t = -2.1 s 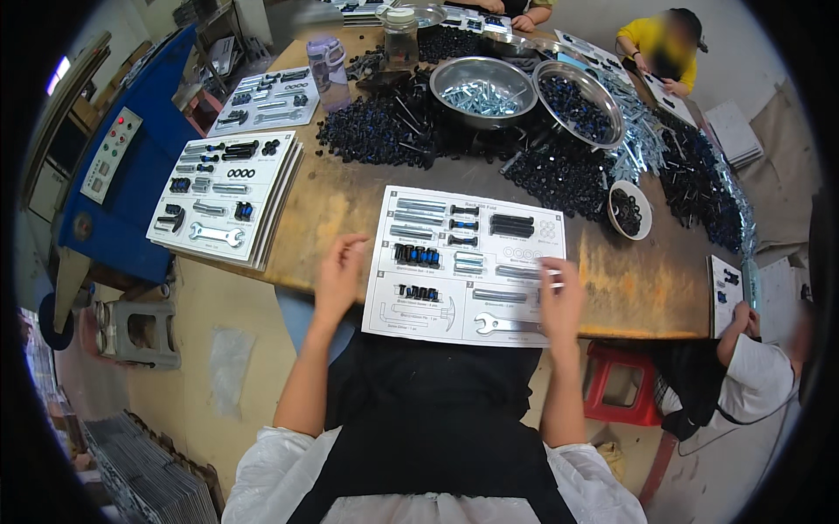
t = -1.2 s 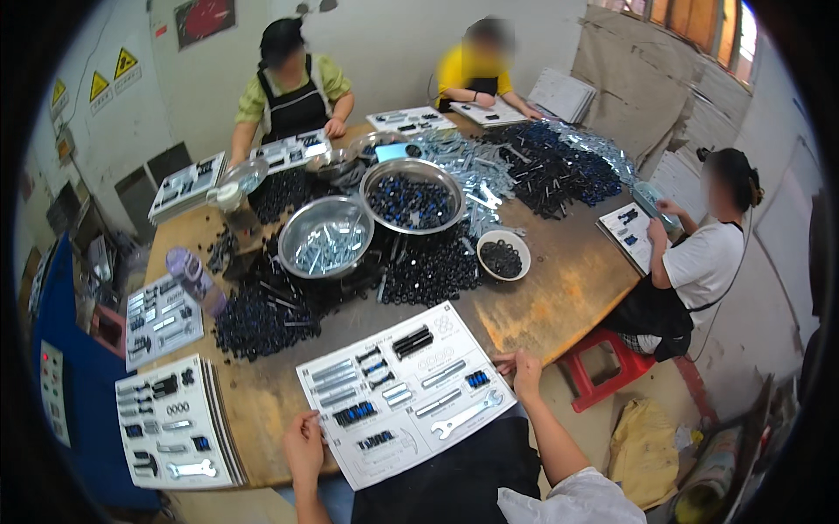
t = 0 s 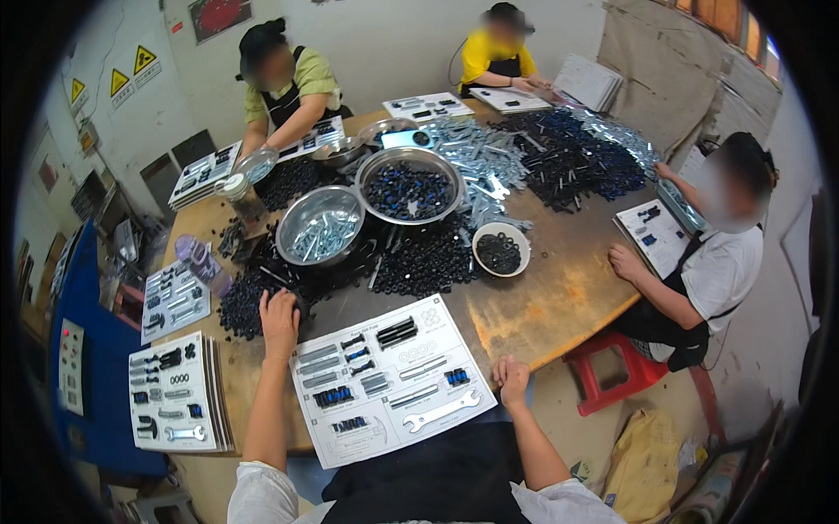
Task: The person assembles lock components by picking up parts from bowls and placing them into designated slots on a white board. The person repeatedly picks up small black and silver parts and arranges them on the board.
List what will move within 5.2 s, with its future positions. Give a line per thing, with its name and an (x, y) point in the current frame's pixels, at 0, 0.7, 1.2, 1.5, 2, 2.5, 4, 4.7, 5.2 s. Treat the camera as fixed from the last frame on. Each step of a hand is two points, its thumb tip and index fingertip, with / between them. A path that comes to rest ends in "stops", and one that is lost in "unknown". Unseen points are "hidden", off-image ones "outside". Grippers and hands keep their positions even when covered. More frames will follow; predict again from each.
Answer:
black T-handle tool: hidden (372, 421) (368, 434) (358, 435) (349, 437) stops
thin silver hex key: hidden hidden hidden hidden hidden hidden (318, 443) (333, 456) (342, 454)
left hand: (296, 312)/(294, 299) (371, 427)/(382, 435) (362, 442)/(358, 435) (351, 444)/(341, 436) (280, 430)/(284, 426) (288, 420)/(297, 421) (322, 445)/(319, 434) (338, 457)/(328, 444) (286, 433)/(293, 429)
right hand: (512, 354)/(504, 381) (401, 429)/(384, 395) (390, 429)/(386, 413) (383, 436)/(380, 425) (443, 343)/(443, 315) (345, 219)/(344, 217) (360, 448)/(347, 444) (375, 454)/(362, 451) (464, 355)/(458, 341)

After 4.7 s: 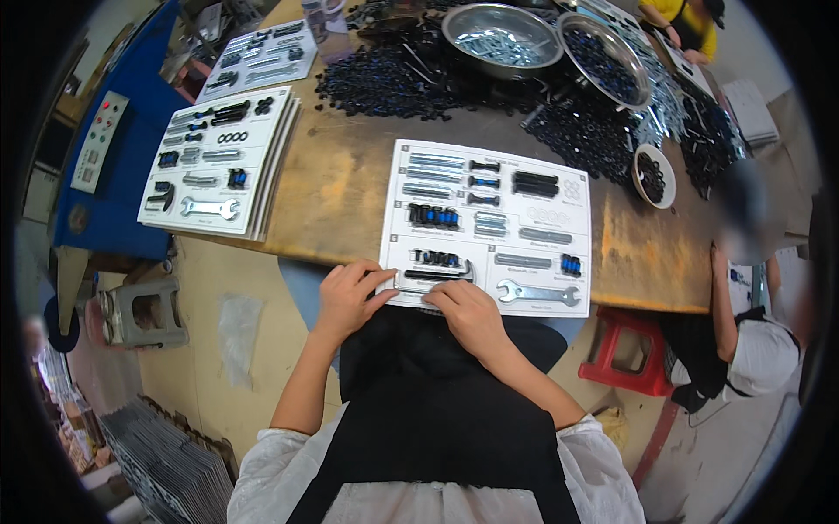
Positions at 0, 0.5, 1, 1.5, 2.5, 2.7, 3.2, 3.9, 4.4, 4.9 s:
thin silver hex key: (412, 292) (432, 291) stops
small black nuts: hidden hidden hidden hidden (625, 201) (627, 214) (627, 214) (618, 222) (561, 183) (557, 183)
left hand: (392, 293)/(390, 273) (341, 242)/(350, 240) (358, 231)/(355, 221) (341, 230)/(341, 219) (467, 220)/(474, 217) (553, 237)/(555, 232) (574, 220)/(576, 213) (586, 237)/(592, 224) (543, 193)/(558, 165) (536, 196)/(556, 158)
right hand: (442, 307)/(431, 298) (586, 246)/(590, 228) (578, 259)/(579, 242) (572, 251)/(567, 236) (603, 209)/(605, 199) (601, 229)/(602, 215) (619, 220)/(625, 205) (603, 225)/(604, 203) (593, 227)/(589, 207) (545, 195)/(543, 174)

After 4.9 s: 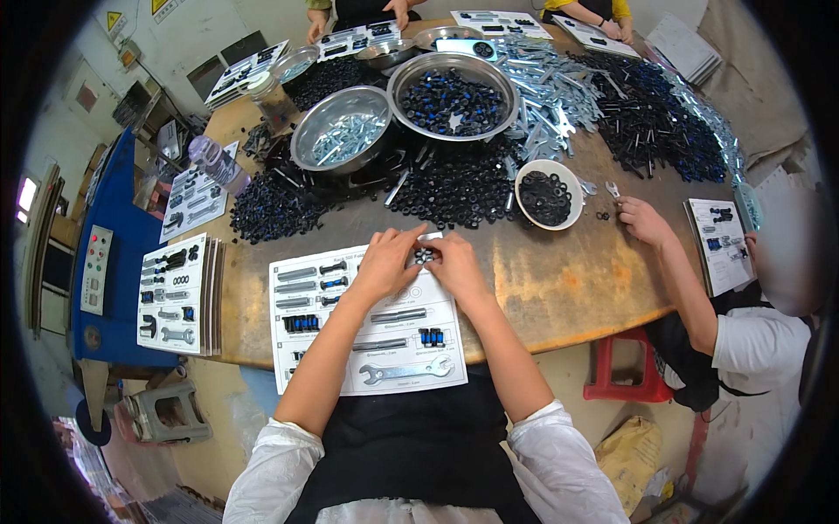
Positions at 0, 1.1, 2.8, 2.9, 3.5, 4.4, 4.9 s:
black ring washers: hidden hidden (546, 190) (537, 193) (408, 287) (409, 286) (397, 291)
black ring washers: hidden hidden hidden hidden hidden (541, 188) (416, 291)
left hand: (416, 269)/(424, 226) (445, 231)/(441, 221) (256, 297)/(263, 294) (257, 298)/(264, 295) (271, 318)/(276, 315) (401, 298)/(397, 285) (385, 305)/(386, 300)
right hand: (431, 262)/(423, 242) (479, 225)/(482, 219) (535, 197)/(539, 190) (526, 198)/(530, 192) (410, 290)/(414, 282) (541, 197)/(540, 186) (435, 300)/(414, 292)

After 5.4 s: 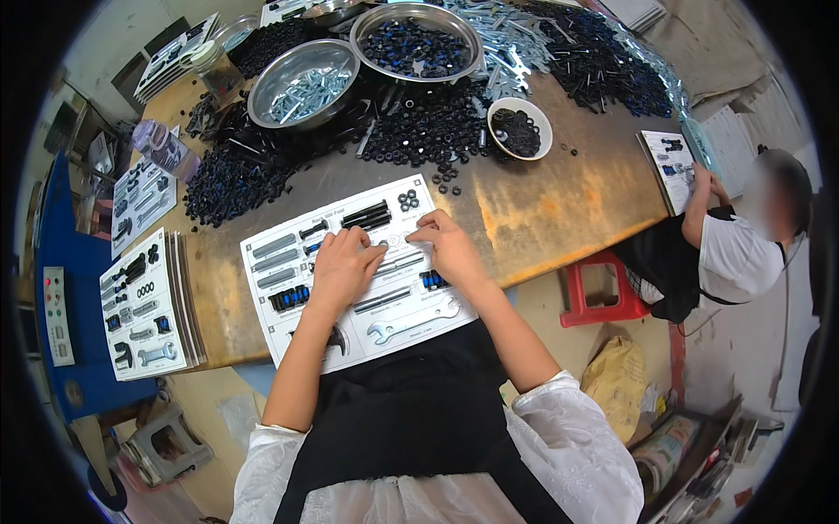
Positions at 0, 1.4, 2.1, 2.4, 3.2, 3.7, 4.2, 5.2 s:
white parts board: (357, 272) (357, 272) (355, 270) (348, 274) (184, 292) (143, 310) (149, 305) (132, 309)
black ring washers: (383, 245) hidden (136, 287) stops
black ring washers: (408, 238) hidden (144, 283) stops
white parts board: (673, 168) (673, 168) (673, 168) (673, 168) (673, 168) (673, 168) (673, 168) (589, 210)
left hand: (380, 257)/(382, 249) (343, 257)/(348, 249) (279, 345)/(275, 327) (276, 346)/(265, 322) (148, 349)/(140, 322) (108, 351)/(103, 331) (111, 340)/(109, 331) (701, 374)/(749, 304)
right hand: (431, 244)/(412, 239) (429, 237)/(404, 219) (438, 218)/(436, 215) (434, 220)/(427, 207) (258, 197)/(249, 186) (183, 259)/(187, 246) (185, 258)/(184, 255) (624, 281)/(625, 273)

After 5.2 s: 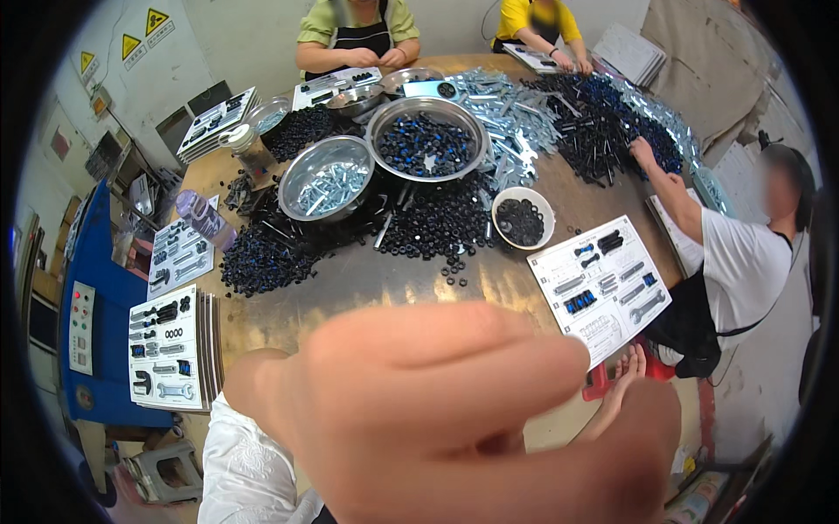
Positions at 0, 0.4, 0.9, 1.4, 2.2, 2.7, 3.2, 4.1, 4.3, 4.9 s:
white parts board: (600, 287) (599, 293) (590, 288) (591, 294) (510, 345) (430, 363) (385, 359) (376, 353) stops
left hand: (579, 468)/(632, 415) (647, 442)/(684, 391) (455, 284)/(463, 269) (495, 354)/(507, 356) (458, 419)/(453, 430) (362, 422)/(360, 433) (309, 413)/(309, 427) (270, 375)/(278, 381) (267, 385)/(275, 390) (266, 381)/(274, 386)
right hand: (636, 354)/(637, 346) (632, 349)/(633, 340) (621, 333)/(614, 327) (617, 337)/(615, 328) (535, 399)/(539, 387) (448, 431)/(437, 426) (395, 429)/(383, 430) (509, 167)/(516, 167) (498, 168)/(502, 163) (491, 149)/(501, 153)

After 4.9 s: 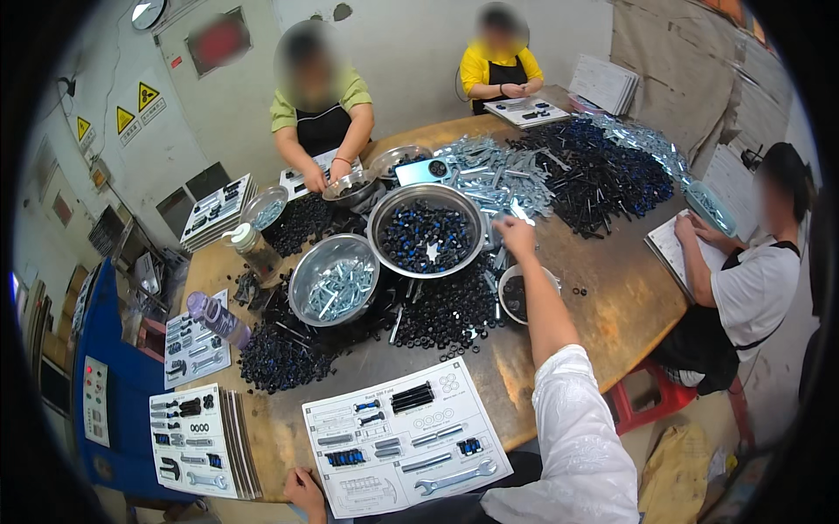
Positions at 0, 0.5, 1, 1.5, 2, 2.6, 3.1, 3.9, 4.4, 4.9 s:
bunch of silver pins: (499, 225) (587, 244) (534, 373) (378, 444) (314, 432) (334, 413) (331, 423) stops
left hand: (298, 468)/(306, 472) (298, 473)/(305, 477) (321, 451)/(324, 449) (389, 452)/(380, 439) (324, 435)/(319, 428) (338, 413)/(337, 401) (312, 407)/(311, 401) (306, 447)/(312, 452) (303, 458)/(310, 458) (304, 464)/(315, 467)
right hand: (490, 224)/(500, 225) (597, 242)/(589, 233) (535, 362)/(523, 365) (386, 440)/(379, 437) (570, 351)/(578, 321) (512, 398)/(508, 386) (494, 403)/(488, 384) (625, 304)/(639, 288) (457, 223)/(450, 213) (436, 232)/(441, 221)

